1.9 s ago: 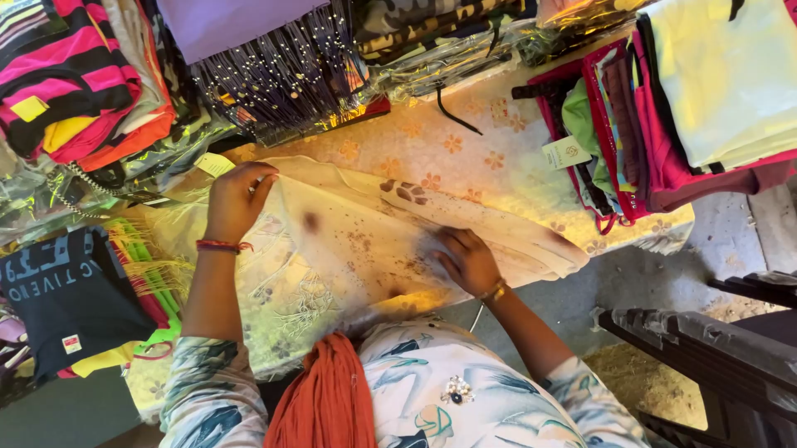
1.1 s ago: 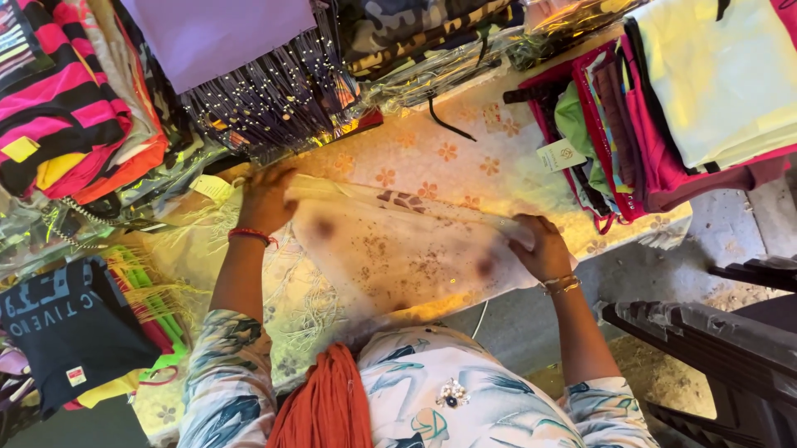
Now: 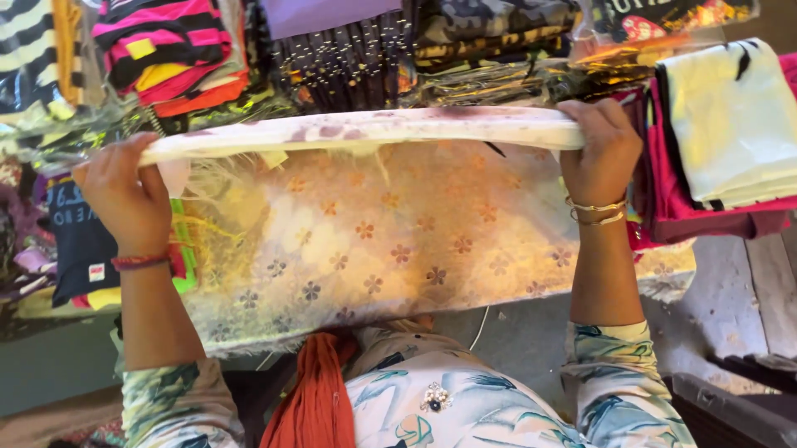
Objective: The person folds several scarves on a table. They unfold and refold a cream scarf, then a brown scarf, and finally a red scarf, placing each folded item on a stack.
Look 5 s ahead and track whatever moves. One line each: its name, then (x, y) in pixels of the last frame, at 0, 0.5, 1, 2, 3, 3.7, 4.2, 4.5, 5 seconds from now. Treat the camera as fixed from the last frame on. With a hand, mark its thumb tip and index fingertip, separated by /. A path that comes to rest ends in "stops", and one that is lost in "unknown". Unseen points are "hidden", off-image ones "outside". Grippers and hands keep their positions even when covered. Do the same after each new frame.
cream floral fringed scarf: (361, 129) (377, 224) (387, 230) (368, 224) (371, 222) (370, 227) (387, 221) (386, 219) (392, 225)
left hand: (146, 166)/(159, 153) (284, 283)/(292, 270) (301, 267)/(293, 251) (301, 269)/(293, 266) (289, 272)/(286, 272) (298, 270)/(291, 259) (297, 264)/(298, 258) (276, 256)/(279, 250) (288, 288)/(288, 283)
right hand: (565, 129)/(564, 109) (553, 215)/(553, 201) (598, 248)/(585, 227) (387, 178)/(387, 147) (391, 141)/(397, 137) (393, 189)/(389, 173) (433, 259)/(430, 245) (447, 231)/(436, 209) (526, 249)/(529, 240)

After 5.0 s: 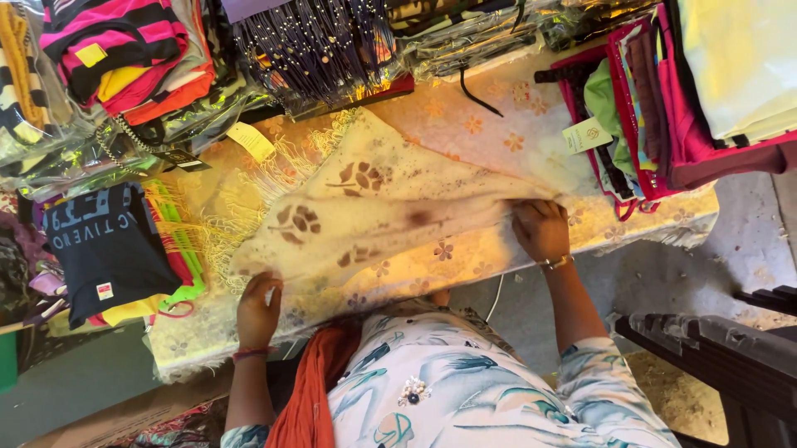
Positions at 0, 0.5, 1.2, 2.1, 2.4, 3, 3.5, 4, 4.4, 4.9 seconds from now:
cream floral fringed scarf: (374, 209) (373, 206) (334, 222) (344, 217) (354, 208) (394, 201) (383, 196) (375, 193) (343, 180) (342, 176)
left hand: (278, 287)/(277, 282) (335, 268)/(329, 251) (335, 279)/(325, 259) (273, 295)/(275, 279) (253, 270)/(258, 261) (363, 149)/(371, 113) (416, 289)/(419, 245) (392, 244)/(396, 232) (320, 218)/(315, 210) (369, 230)/(342, 198)
right hand: (517, 217)/(520, 206) (535, 205)/(545, 200) (407, 191)/(407, 160) (419, 251)/(407, 243) (420, 256)/(409, 243) (443, 273)/(453, 255) (446, 236)/(472, 206) (444, 210)/(462, 184) (383, 156)/(391, 122) (390, 175)/(378, 165)

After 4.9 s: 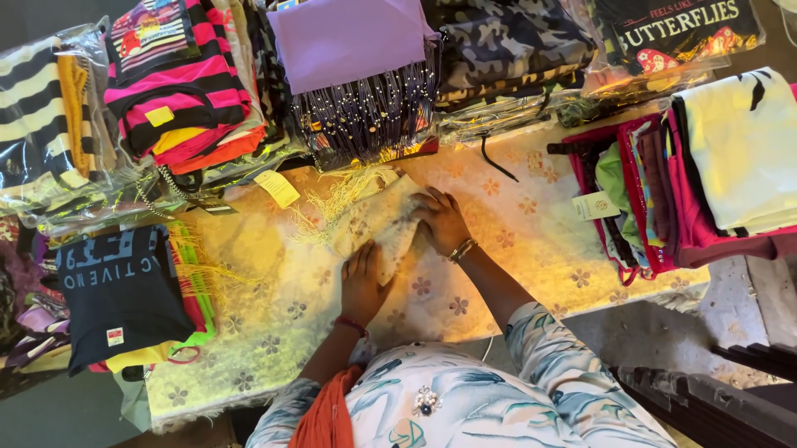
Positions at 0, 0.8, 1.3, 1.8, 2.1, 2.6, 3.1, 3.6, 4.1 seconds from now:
cream floral fringed scarf: (377, 224) (370, 208) (383, 239) (380, 156) (376, 112) (475, 116) (521, 32) (494, 29) (494, 29)
left hand: (397, 276)/(374, 244) (320, 206)/(333, 198) (325, 238)/(332, 224) (317, 151)/(330, 147) (307, 92)/(306, 75) (415, 92)/(411, 70) outside (461, 23)/outside (372, 331)/(353, 298)
right hand: (421, 226)/(411, 215) (423, 206)/(422, 193) (445, 241)/(430, 193) (447, 152)/(443, 110) (448, 100)/(442, 59) (555, 114)/(540, 96) outside (580, 45)/(607, 3) (506, 271)/(504, 245)

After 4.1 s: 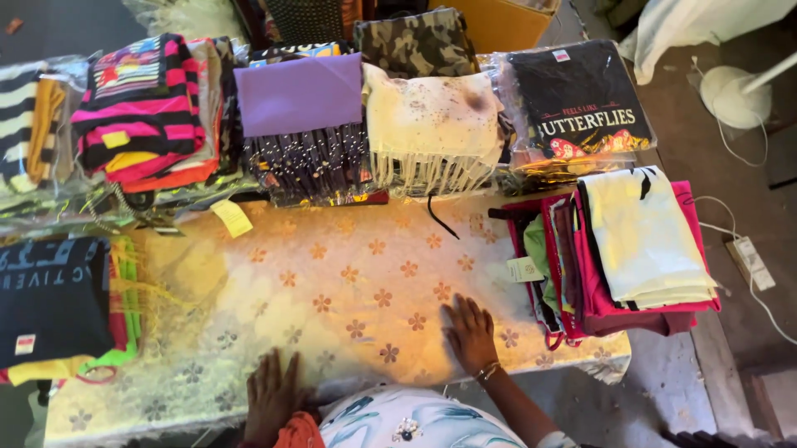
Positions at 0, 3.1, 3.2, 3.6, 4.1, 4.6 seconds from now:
brown sheer fringed scarf: hidden hidden hidden (232, 364) (313, 320) (411, 255)
right hand: (447, 328)/(447, 302) (418, 355)/(427, 327) (422, 352)/(429, 325) (440, 347)/(441, 325) (429, 309)/(423, 296) (533, 257)/(539, 229)

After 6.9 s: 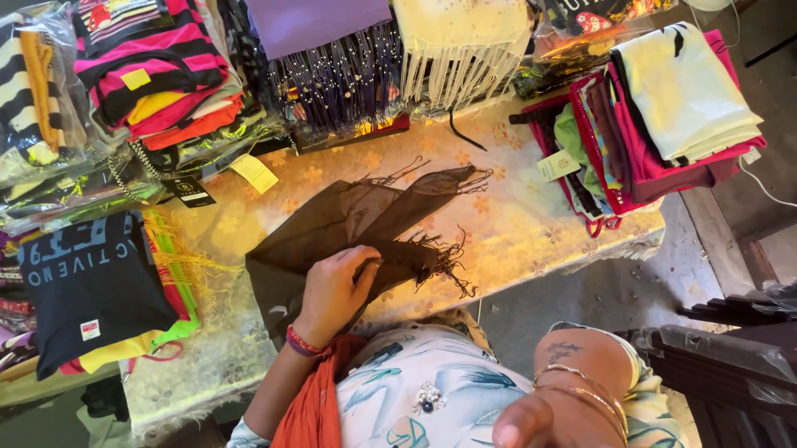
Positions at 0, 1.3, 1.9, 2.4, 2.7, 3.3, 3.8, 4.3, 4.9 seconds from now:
brown sheer fringed scarf: (346, 236) (375, 234) (402, 202) (407, 208) (404, 208) (420, 204) (427, 203) (411, 193) (377, 203)
left hand: (374, 265)/(376, 257) (240, 207)/(230, 174) (71, 263)/(71, 241) (410, 270)/(405, 267) (382, 259)/(372, 253) (335, 235)/(333, 231) (298, 226)/(296, 221) (119, 241)/(122, 245) (391, 243)/(395, 233)

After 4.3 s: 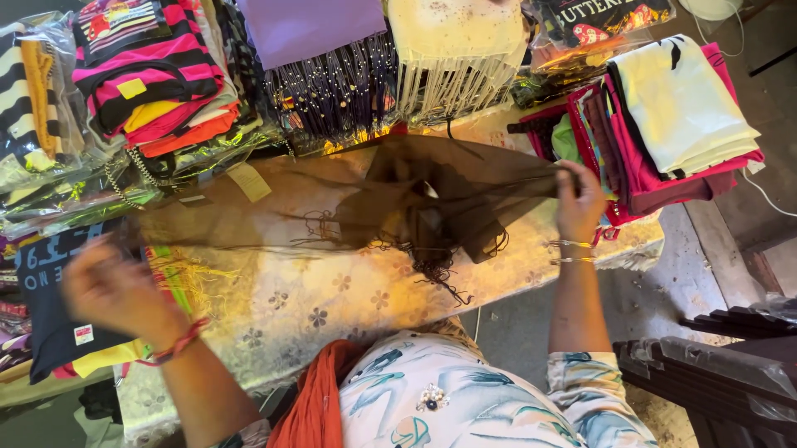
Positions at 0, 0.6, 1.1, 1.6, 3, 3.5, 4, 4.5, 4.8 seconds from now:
brown sheer fringed scarf: (405, 202) (370, 212) (372, 204) (287, 246) (371, 195) (337, 212) (328, 214) (320, 215) (307, 241)
left hand: (118, 249)/(120, 252) (384, 252)/(388, 242) (221, 233)/(219, 225) (13, 360)/(34, 361) (402, 211)/(410, 204) (364, 264)/(363, 257) (371, 287)/(368, 282) (319, 300)/(322, 292) (130, 317)/(133, 312)
right hand: (557, 172)/(561, 162) (407, 253)/(406, 235) (486, 197)/(476, 176) (518, 196)/(515, 187) (474, 269)/(479, 271) (401, 276)/(389, 270) (371, 286)/(377, 275) (387, 284)/(379, 271) (467, 243)/(454, 231)

